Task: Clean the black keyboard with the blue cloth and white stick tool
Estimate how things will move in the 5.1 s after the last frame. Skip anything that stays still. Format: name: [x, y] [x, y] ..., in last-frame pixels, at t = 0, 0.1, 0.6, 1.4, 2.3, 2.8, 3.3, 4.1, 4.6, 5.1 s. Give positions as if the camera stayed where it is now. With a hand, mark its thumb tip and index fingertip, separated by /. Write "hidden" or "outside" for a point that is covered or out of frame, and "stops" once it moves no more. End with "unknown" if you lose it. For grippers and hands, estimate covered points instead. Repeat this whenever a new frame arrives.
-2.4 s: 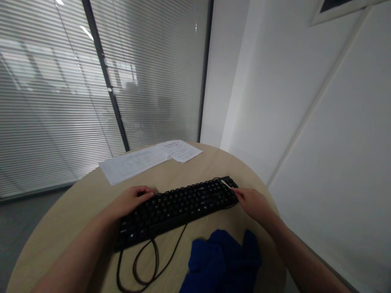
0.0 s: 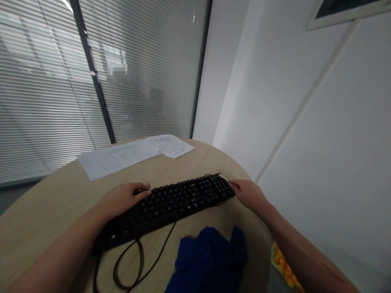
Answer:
white toothbrush: [227, 181] [227, 182] [243, 202] [227, 201] [212, 204] [207, 204] [200, 189] [201, 204] [128, 201] [139, 199]
left hand: [152, 191]/[148, 191] [152, 191]/[149, 191] [152, 191]/[149, 190] [153, 191]/[149, 192] [152, 191]/[149, 192] [152, 191]/[151, 193] [151, 192]/[150, 194] [120, 190]/[116, 197] [115, 203]/[106, 211] [118, 202]/[110, 210]
right hand: [233, 185]/[228, 184] [233, 188]/[228, 186] [254, 209]/[246, 206] [238, 210]/[230, 204] [224, 212]/[215, 207] [219, 222]/[208, 208] [208, 202]/[201, 195] [216, 206]/[202, 200] [147, 197]/[132, 201] [155, 194]/[141, 199]

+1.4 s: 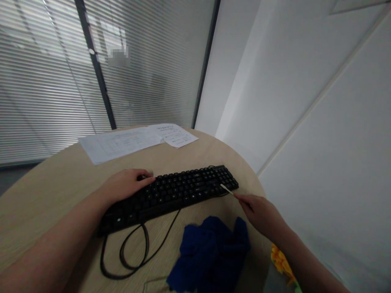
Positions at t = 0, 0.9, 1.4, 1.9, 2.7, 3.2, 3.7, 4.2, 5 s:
white toothbrush: [230, 192] [216, 194] [211, 194] [204, 179] [205, 193] [132, 187] [143, 185] [182, 176] [196, 161]
left hand: [156, 178]/[152, 180] [155, 178]/[152, 179] [155, 178]/[153, 180] [155, 179]/[153, 181] [123, 175]/[118, 182] [119, 188]/[109, 195] stops
right hand: [241, 202]/[232, 196] [227, 202]/[218, 197] [222, 212]/[211, 198] [211, 192]/[204, 185] [221, 196]/[207, 189] [151, 183]/[135, 187] [159, 181]/[144, 185] [195, 174]/[184, 178] [209, 162]/[198, 162]

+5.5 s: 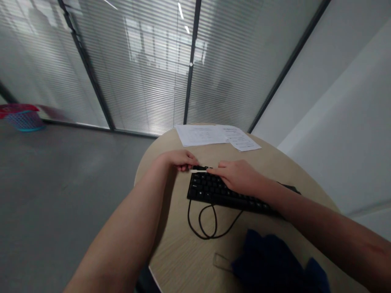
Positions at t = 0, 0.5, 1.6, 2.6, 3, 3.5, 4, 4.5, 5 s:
white toothbrush: [204, 171] [204, 188] [222, 204] [290, 219] [319, 227] [335, 217] [222, 188] [204, 185] [207, 187]
right hand: [219, 176]/[207, 172] [222, 191]/[208, 189] [247, 215]/[227, 206] [316, 240]/[293, 223] [348, 248]/[323, 232] [366, 241]/[341, 223] [243, 194]/[227, 189] [221, 190]/[207, 187] [223, 192]/[209, 190]

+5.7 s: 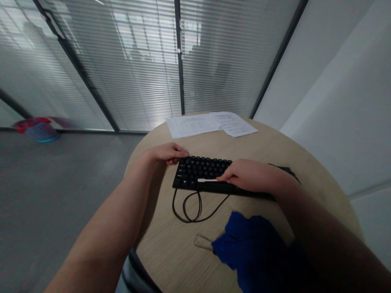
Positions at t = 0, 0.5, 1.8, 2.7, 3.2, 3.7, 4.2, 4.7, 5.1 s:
white toothbrush: [213, 180] [234, 179] [279, 185] [260, 180] [243, 178] [222, 176] [213, 175] [194, 173] [186, 166]
right hand: [227, 181]/[215, 184] [252, 179]/[239, 180] [293, 188]/[281, 185] [276, 183]/[262, 181] [258, 180]/[244, 179] [237, 179]/[224, 178] [228, 177]/[215, 176] [209, 174]/[197, 174] [200, 169]/[190, 168]

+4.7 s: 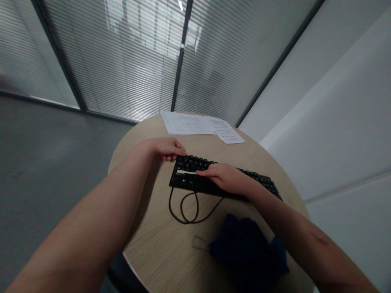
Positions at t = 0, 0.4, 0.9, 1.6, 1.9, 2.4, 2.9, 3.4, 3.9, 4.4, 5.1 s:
white toothbrush: [192, 173] [187, 165] [188, 164] [183, 166] [192, 167] [210, 171] [232, 176] [250, 181] [259, 174] [188, 160] [209, 167]
right hand: [208, 176]/[195, 174] [202, 169]/[190, 167] [202, 168]/[191, 164] [198, 169]/[186, 168] [206, 171]/[194, 168] [224, 174]/[211, 172] [246, 179]/[233, 178] [264, 184]/[252, 182] [274, 178]/[260, 176] [201, 161]/[191, 161] [224, 171]/[212, 167]

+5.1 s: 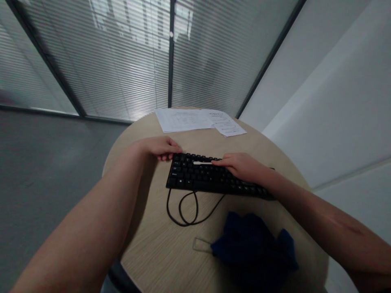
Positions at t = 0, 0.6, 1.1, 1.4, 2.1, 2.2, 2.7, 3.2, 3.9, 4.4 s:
white toothbrush: [208, 164] [238, 168] [253, 170] [258, 171] [269, 145] [269, 148] [281, 146] [283, 146] [248, 176] [231, 211]
left hand: [184, 152]/[175, 159] [183, 151]/[174, 157] [184, 151]/[173, 156] [184, 151]/[173, 156] [184, 140]/[176, 146] [182, 140]/[175, 144] [182, 130]/[178, 136] [173, 137]/[173, 135] [171, 141]/[174, 138] [172, 141]/[175, 140]
right hand: [224, 167]/[211, 164] [255, 171]/[240, 169] [269, 174]/[254, 171] [275, 174]/[260, 171] [274, 154]/[268, 146] [274, 155]/[268, 149] [285, 152]/[274, 153] [286, 154]/[275, 155] [262, 182]/[252, 182] [245, 210]/[237, 211]

